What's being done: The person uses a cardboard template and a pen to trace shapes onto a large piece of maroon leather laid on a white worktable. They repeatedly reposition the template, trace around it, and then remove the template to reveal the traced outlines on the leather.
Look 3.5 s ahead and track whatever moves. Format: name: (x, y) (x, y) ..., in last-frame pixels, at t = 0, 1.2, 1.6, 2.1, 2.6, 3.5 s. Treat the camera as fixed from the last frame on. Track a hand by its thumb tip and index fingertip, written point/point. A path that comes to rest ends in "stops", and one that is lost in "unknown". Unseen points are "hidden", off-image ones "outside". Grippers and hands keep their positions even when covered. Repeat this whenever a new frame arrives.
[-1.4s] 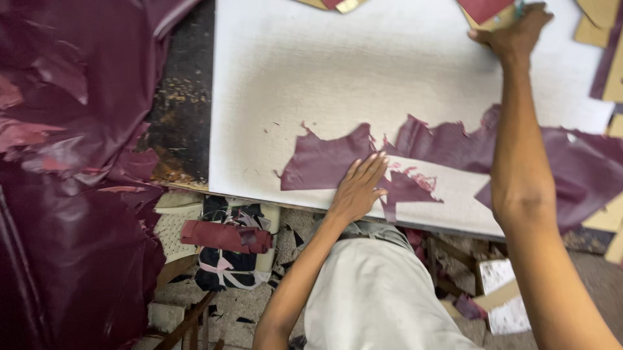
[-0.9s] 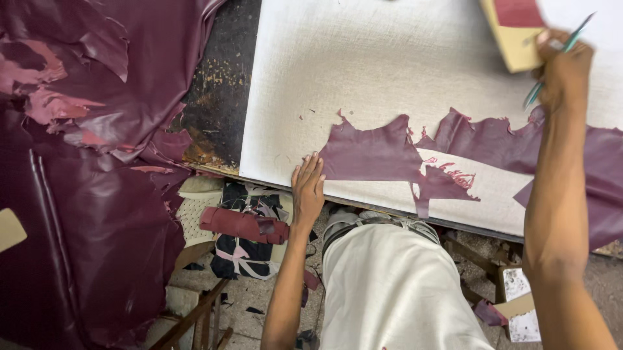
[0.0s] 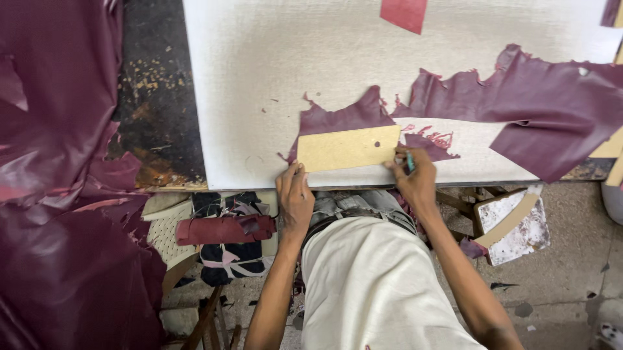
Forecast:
teal pen-like cutting tool: (410, 161) (346, 142) (367, 140) (391, 137) (389, 145) hidden
medium cardboard template: (349, 149) (342, 151) (335, 155) (338, 153) (336, 152) (357, 156)
left hand: (306, 177)/(303, 166) (360, 189)/(339, 162) (359, 191)/(340, 160) (338, 187)/(336, 153) (334, 178)/(346, 148) (318, 147)/(359, 146)
right hand: (389, 165)/(399, 155) (332, 148)/(317, 130) (345, 154)/(335, 140) (399, 149)/(396, 135) (386, 159)/(389, 148) (292, 170)/(293, 163)

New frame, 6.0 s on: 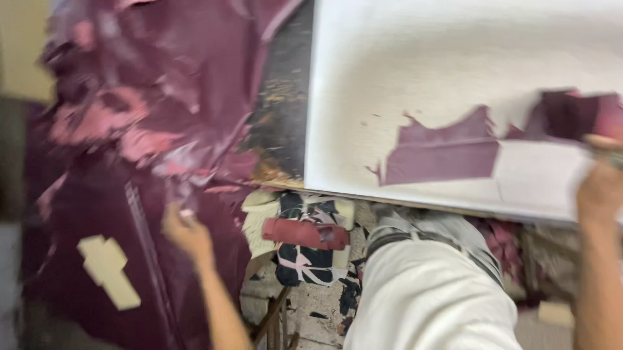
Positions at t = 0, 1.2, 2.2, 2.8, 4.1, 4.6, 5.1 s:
teal pen-like cutting tool: hidden (584, 190) outside outside (622, 102) (564, 189) (594, 206)
large ragged maroon leather piece: (555, 119) (555, 119) (555, 119) outside (491, 103) (502, 111) (499, 115)
medium cardboard template: (605, 146) outside stops
maroon leather panel with red backing: (441, 162) (506, 175) hidden hidden hidden hidden hidden
left hand: (187, 209)/(175, 202) (430, 149)/(421, 125) (374, 201)/(368, 195) (514, 100)/(510, 104) (399, 117)/(396, 101) (422, 102)/(414, 73) (568, 199)/(580, 161)
right hand: (595, 153)/(598, 140) (579, 191)/(580, 171) outside outside (590, 110)/(606, 112) (533, 187)/(547, 192) (584, 195)/(570, 195)

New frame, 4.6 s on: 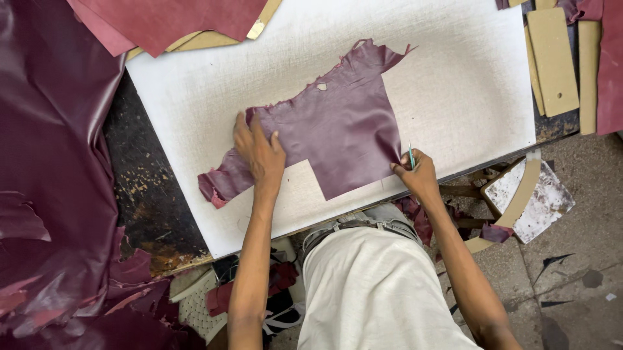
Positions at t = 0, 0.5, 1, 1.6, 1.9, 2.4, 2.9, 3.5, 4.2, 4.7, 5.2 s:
teal pen-like cutting tool: (412, 158) (434, 162) (473, 122) (520, 31) (519, 5) (447, 110) (400, 161) (399, 157) (382, 158) (412, 163) (395, 165)
narrow cardboard template: outside outside outside outside outside (394, 123) (358, 171) (356, 173) stops
left hand: (277, 135)/(257, 115) (416, 166)/(409, 135) (336, 190)/(312, 175) (323, 197)/(312, 183) (345, 187)/(334, 169) (331, 196)/(325, 183) (330, 203)/(320, 187) (338, 201)/(330, 186) (382, 206)/(362, 178) (373, 197)/(362, 166) (377, 190)/(381, 161)
right hand: (393, 165)/(403, 165) (425, 157)/(417, 160) (466, 119)/(452, 126) (502, 33)/(517, 21) (492, 15)/outside (433, 107)/(432, 109) (388, 166)/(394, 152) (399, 167)/(395, 156) (361, 179)/(344, 163) (407, 163)/(404, 153) (398, 174)/(398, 166)

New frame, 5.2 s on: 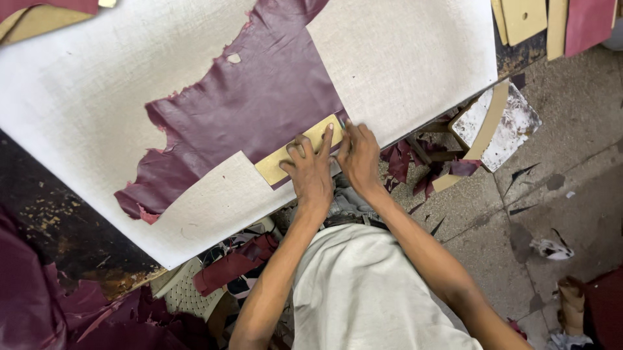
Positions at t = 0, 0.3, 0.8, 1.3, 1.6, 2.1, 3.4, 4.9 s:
teal pen-like cutting tool: (345, 126) (361, 160) (426, 81) (418, 99) (417, 105) (362, 83) (499, 53) outside
large ragged maroon leather piece: (248, 107) (248, 107) (248, 107) (248, 107) (248, 107) (237, 105) (288, 118) (290, 99)
narrow cardboard template: (297, 151) (299, 150) (321, 158) outside outside stops
narrow maroon leather strip: hidden hidden (292, 156) outside outside stops
left hand: (329, 158)/(327, 126) (319, 156)/(313, 125) (337, 156)/(340, 142) outside outside (152, 188)/(113, 196) (369, 117)/(349, 85) (537, 12)/outside
right hand: (349, 137)/(348, 127) (368, 168)/(365, 160) (428, 82)/(425, 81) (414, 99)/(410, 97) (414, 103)/(409, 101) (343, 92)/(354, 91) (478, 55)/(501, 42) outside

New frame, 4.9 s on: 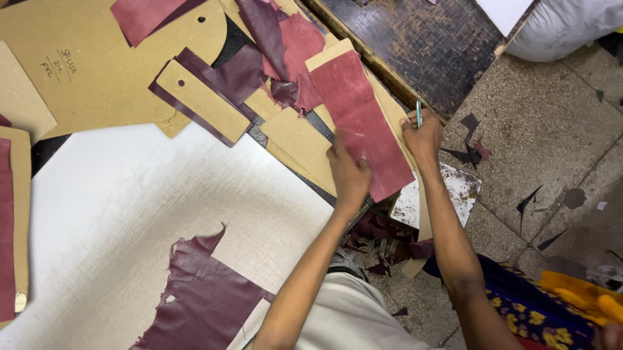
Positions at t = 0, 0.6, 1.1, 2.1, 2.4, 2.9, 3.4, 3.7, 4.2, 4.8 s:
teal pen-like cutting tool: (419, 115) (440, 103) (455, 146) (271, 248) (273, 234) (274, 231) (244, 250) (267, 269) (270, 272) (273, 270)
large cardboard template: (391, 109) (399, 93) (405, 79) (222, 297) (240, 269) (246, 266) (209, 302) stops
left hand: (362, 157)/(342, 133) (372, 174)/(355, 143) (399, 188)/(369, 146) outside outside (173, 344)/(158, 332) outside outside outside outside
right hand: (401, 119)/(408, 117) (425, 106)/(421, 106) (453, 116)/(452, 126) (259, 259)/(258, 251) (268, 243)/(270, 240) (267, 240)/(269, 235) (237, 262)/(239, 252) (263, 282)/(254, 262) (263, 280)/(255, 266) (265, 275)/(259, 268)

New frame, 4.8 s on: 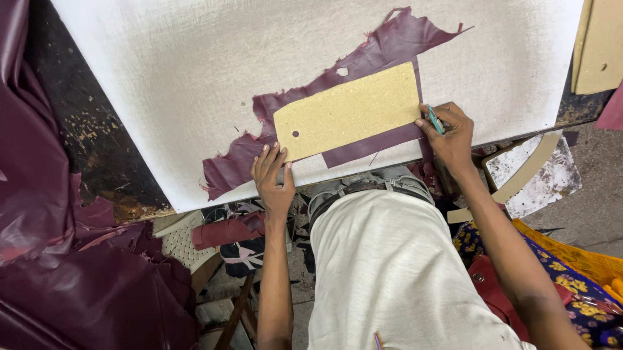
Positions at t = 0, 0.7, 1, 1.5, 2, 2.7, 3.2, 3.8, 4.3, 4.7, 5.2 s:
teal pen-like cutting tool: (435, 121) (437, 119) (406, 96) (331, 86) (432, 68) (413, 70) (427, 158) (429, 96) (402, 69) (417, 141) (432, 133)
large cardboard template: (348, 112) (348, 111) (347, 109) (363, 106) (350, 116) (332, 118) (342, 118) (341, 114) (331, 112) (340, 116) (343, 114)
left hand: (289, 163)/(285, 150) (291, 164)/(288, 150) (319, 158)/(302, 132) (357, 158)/(338, 124) (345, 159)/(334, 119) (382, 121)/(396, 79) (396, 128)/(399, 79) (395, 122)/(397, 75) (382, 122)/(393, 75) (393, 125)/(395, 77) (371, 129)/(355, 87)
right hand: (418, 122)/(420, 111) (420, 120)/(423, 110) (413, 104)/(408, 88) (307, 117)/(286, 103) (402, 89)/(384, 72) (414, 77)/(415, 66) (428, 159)/(430, 148) (428, 101)/(425, 86) (404, 87)/(404, 79) (422, 151)/(417, 145) (440, 146)/(434, 136)

